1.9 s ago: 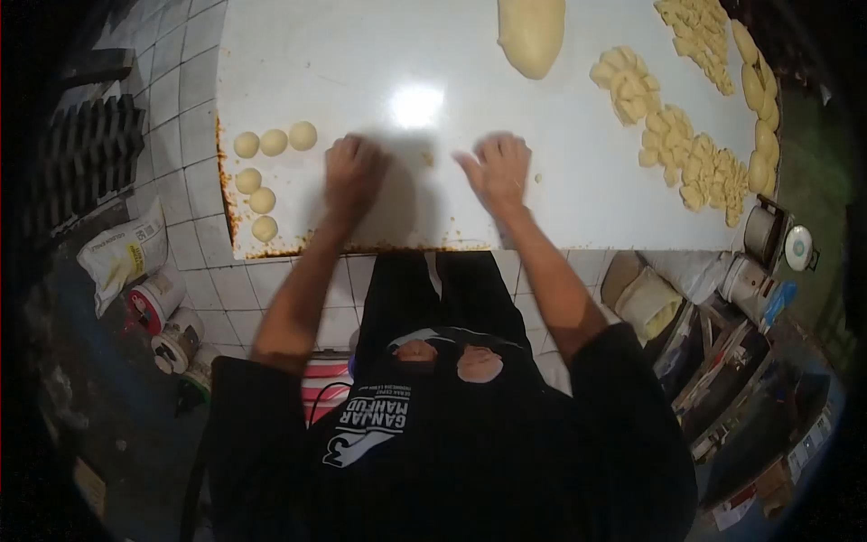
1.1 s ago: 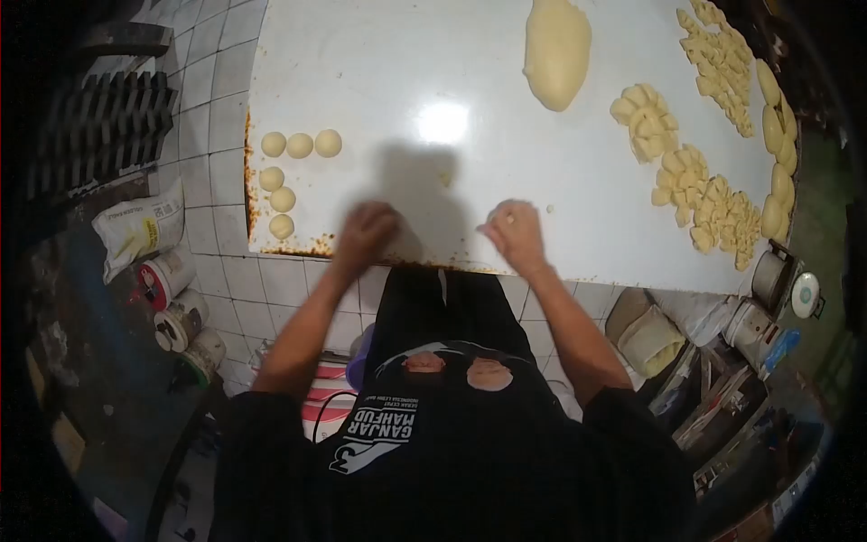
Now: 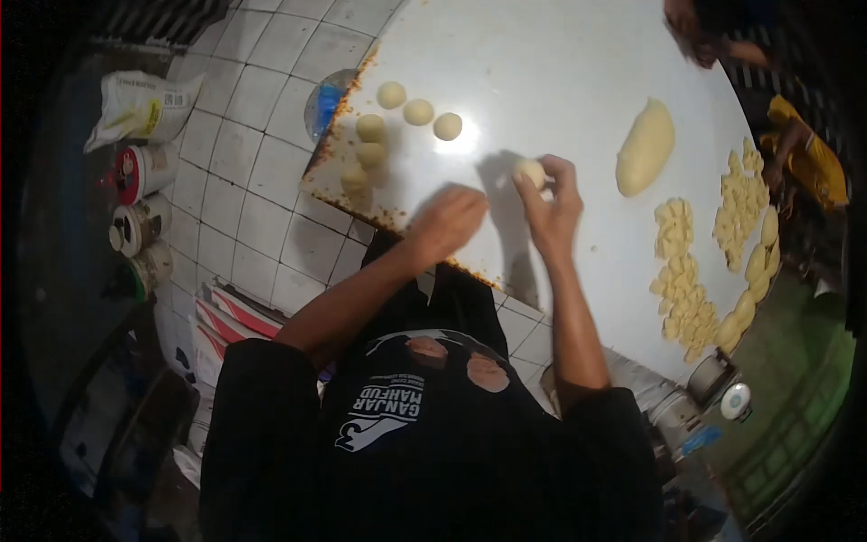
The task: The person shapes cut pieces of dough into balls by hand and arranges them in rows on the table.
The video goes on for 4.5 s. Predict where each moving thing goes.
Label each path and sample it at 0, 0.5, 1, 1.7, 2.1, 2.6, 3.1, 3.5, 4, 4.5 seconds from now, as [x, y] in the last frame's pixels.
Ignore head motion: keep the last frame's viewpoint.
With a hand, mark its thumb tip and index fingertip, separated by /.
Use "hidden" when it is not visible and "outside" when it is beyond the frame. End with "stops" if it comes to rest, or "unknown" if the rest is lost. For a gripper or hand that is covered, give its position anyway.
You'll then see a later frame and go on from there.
dough ball: [530, 173] [484, 137] stops
dough ball: [461, 211] [463, 207] [483, 198] [407, 136] stops
dough ball: hidden hidden hidden hidden hidden [652, 249] [596, 307] [605, 297] [600, 289] [600, 308]
dough ball: hidden hidden hidden hidden [645, 261] [649, 260] [488, 255] [496, 219] [527, 242] [490, 210]
left hand: [477, 220]/[486, 206] [419, 238]/[423, 213] [422, 240]/[427, 220] [615, 279]/[629, 269] [637, 276]/[627, 269] [646, 262]/[656, 250] [485, 263]/[489, 246] [507, 224]/[511, 213] [541, 250]/[541, 245] [506, 221]/[507, 213]
right hand: [517, 177]/[534, 162] [429, 206]/[443, 196] [466, 206]/[474, 183] [626, 290]/[631, 290] [628, 272]/[627, 273] [667, 260]/[670, 255] [600, 317]/[615, 308] [603, 286]/[615, 290] [597, 278]/[610, 279] [599, 300]/[609, 299]

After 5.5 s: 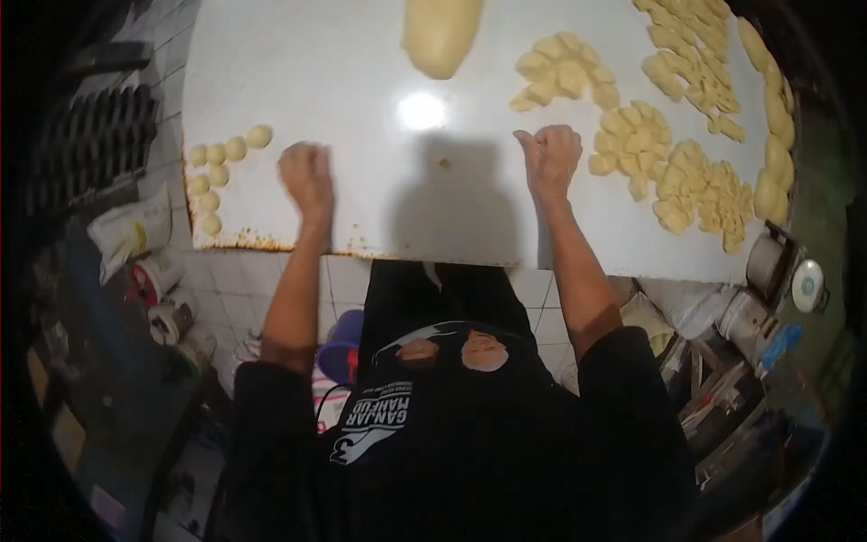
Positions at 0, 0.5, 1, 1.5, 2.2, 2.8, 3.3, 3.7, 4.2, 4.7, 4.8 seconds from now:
dough ball: [259, 135] [259, 135] [256, 139] [285, 132] stops
dough ball: [550, 144] [567, 179] [264, 131] [361, 189] [379, 177] [256, 147] stops
dough ball: [306, 165] [304, 210] [255, 215] [315, 224] [280, 221] [254, 197] [234, 177] stops
dough ball: hidden hidden hidden hidden hidden hidden hidden [559, 82] [393, 218] [387, 151] [381, 201]
dough ball: hidden hidden hidden hidden hidden hidden [529, 102] [363, 211] [312, 233] [292, 177] [308, 220]
left hand: [330, 157]/[325, 160] [312, 209]/[308, 203] [257, 224]/[247, 210] [327, 227]/[322, 224] [290, 221]/[283, 220] [241, 190]/[226, 166] [478, 190]/[481, 175] [364, 217]/[364, 190] [327, 227]/[321, 218] [319, 204]/[312, 199] [321, 209]/[315, 211]
right hand: [521, 147]/[538, 152] [548, 177]/[553, 164] [229, 159]/[219, 147] [319, 201]/[325, 194] [348, 181]/[343, 161] [317, 173]/[317, 155] [534, 117]/[537, 105] [570, 94]/[578, 84] [357, 230]/[361, 219] [332, 174]/[347, 158] [342, 196]/[351, 189]

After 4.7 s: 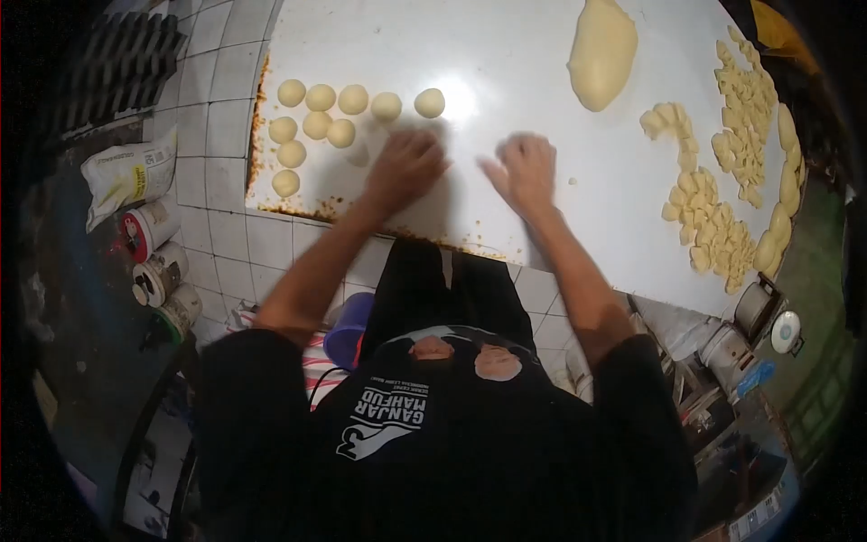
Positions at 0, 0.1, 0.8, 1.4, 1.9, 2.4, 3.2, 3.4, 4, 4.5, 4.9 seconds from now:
dough ball: [523, 157] [495, 200] [518, 186] [532, 174] [489, 171] [502, 215] [395, 79] stops
dough ball: [417, 153] [434, 207] [413, 205] [416, 197] [412, 178] [370, 199] [459, 196] [434, 194] [445, 186] [407, 185] [445, 217]
left hand: [444, 190]/[439, 184] [452, 198]/[446, 198] [442, 200]/[433, 197] [446, 192]/[440, 189] [430, 179]/[420, 173] [404, 199]/[398, 189] [381, 232]/[364, 200] [366, 234]/[352, 210] [387, 296]/[375, 281] [380, 315]/[367, 299] [310, 264]/[295, 251]
right hand: [481, 166]/[502, 156] [472, 190]/[484, 185] [491, 200]/[504, 192] [501, 179]/[515, 169] [510, 141]/[485, 128] [513, 242]/[524, 210] [437, 220]/[436, 198] [395, 218]/[403, 203] [417, 201]/[421, 197] [395, 197]/[390, 165] [424, 234]/[417, 203]

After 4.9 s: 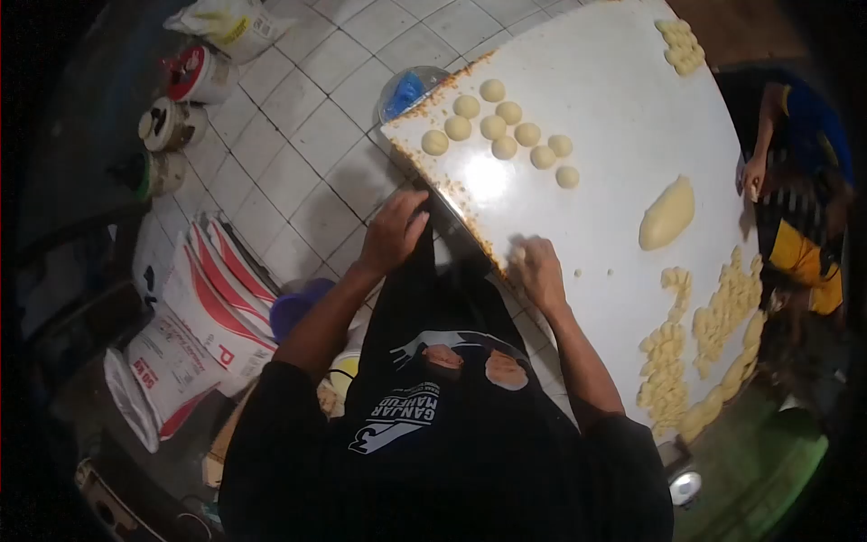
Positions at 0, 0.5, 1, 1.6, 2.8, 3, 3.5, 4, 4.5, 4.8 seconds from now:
dough ball: [519, 257] [481, 192] [433, 119] stops
dough ball: hidden hidden hidden hidden [580, 317] [583, 319] [563, 302] [557, 320] [561, 303] [570, 302]
dough ball: hidden hidden [678, 284] [647, 294] [548, 280] [506, 234] [557, 235] [516, 221] [552, 264] [544, 259]
left hand: [423, 215]/[424, 196] [436, 145]/[443, 120] [623, 287]/[619, 277] [653, 302]/[659, 283] [537, 285]/[555, 284] [503, 237]/[519, 231] [543, 263]/[565, 256] [517, 239]/[519, 240] [557, 273]/[556, 268] [549, 266]/[552, 262]
right hand: [516, 257]/[527, 233] [534, 174]/[555, 158] [675, 289]/[676, 283] [677, 271]/[675, 282] [584, 328]/[595, 328] [593, 330]/[603, 331] [567, 284]/[579, 291] [561, 305]/[572, 312] [566, 285]/[574, 294] [581, 286]/[590, 295]

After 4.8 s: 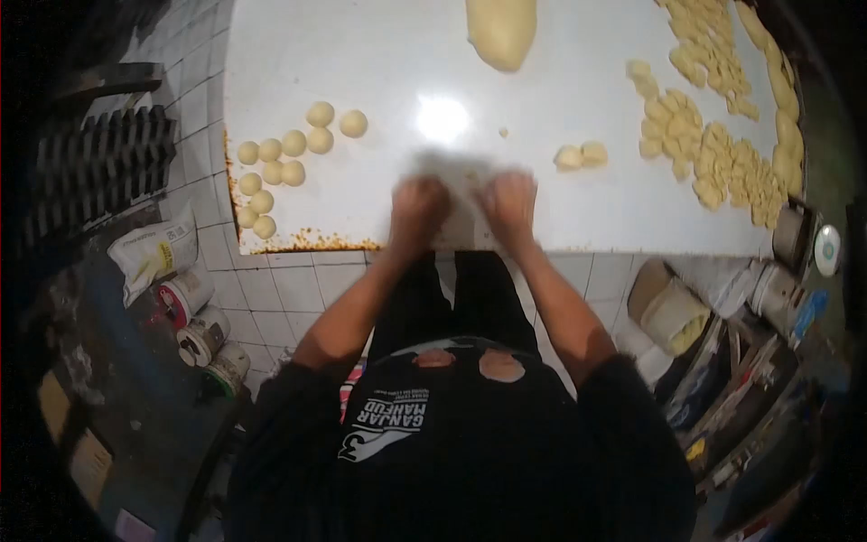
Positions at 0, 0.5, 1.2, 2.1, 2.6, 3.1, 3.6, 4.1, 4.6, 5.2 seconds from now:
dough ball: [507, 195] [532, 166] [508, 180] [512, 226] [352, 95] stops
dough ball: [423, 198] [371, 174] [386, 189] [337, 185] [385, 176] [388, 164] [425, 175] [393, 210] [420, 230] [345, 211]
left hand: [437, 196]/[432, 192] [409, 193]/[400, 189] [407, 190]/[396, 181] [354, 181]/[343, 174] [363, 192]/[349, 166] [338, 266]/[314, 247] [339, 289]/[321, 274] [356, 310]/[340, 293] [324, 284]/[309, 268] [301, 210]/[286, 187]
right hand: [485, 179]/[503, 177] [502, 176]/[515, 169] [486, 183]/[493, 178] [510, 232]/[504, 200] [390, 130]/[395, 115] [372, 228]/[372, 210] [389, 201]/[395, 188] [376, 192]/[368, 179] [409, 250]/[399, 221] [406, 208]/[410, 194]

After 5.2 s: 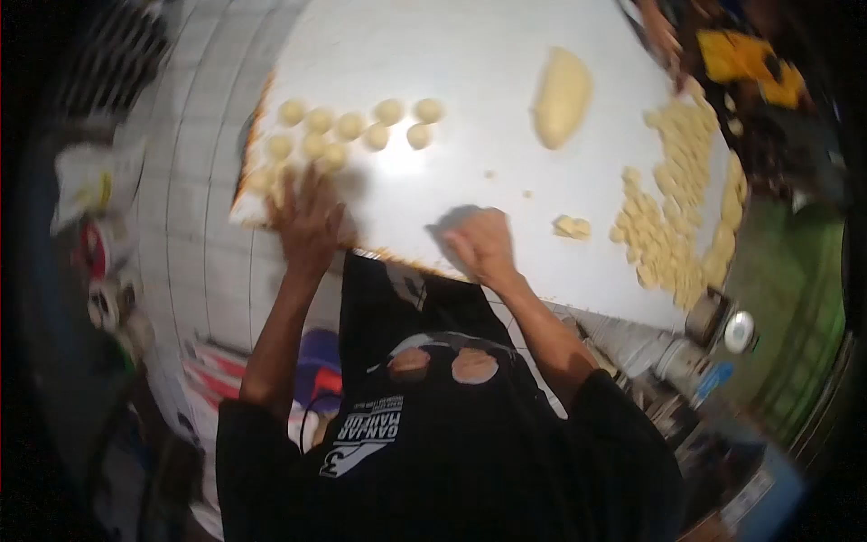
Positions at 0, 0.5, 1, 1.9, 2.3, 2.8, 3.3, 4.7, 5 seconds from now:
dough ball: [372, 214] [316, 177] stops
dough ball: [581, 229] [619, 244] [558, 254] [539, 223] [547, 218] [552, 203] [390, 92] hidden [430, 102]
dough ball: [565, 225] [530, 221] [411, 235] [436, 230] [411, 218] [439, 196] [370, 216] hidden [408, 95]
left hand: [337, 199]/[338, 169] [540, 226]/[543, 216] [435, 231]/[425, 227] [440, 230]/[436, 226] [426, 219]/[421, 218] [445, 193]/[442, 189] [398, 226]/[395, 216] [381, 222]/[379, 204] [570, 211]/[574, 200]
right hand: [452, 234]/[460, 223] [618, 246]/[618, 241] [535, 256]/[548, 247] [527, 220]/[534, 217] [520, 223]/[532, 214] [530, 199]/[539, 194] [376, 101]/[384, 75] [381, 148]/[390, 124] [577, 256]/[579, 256]

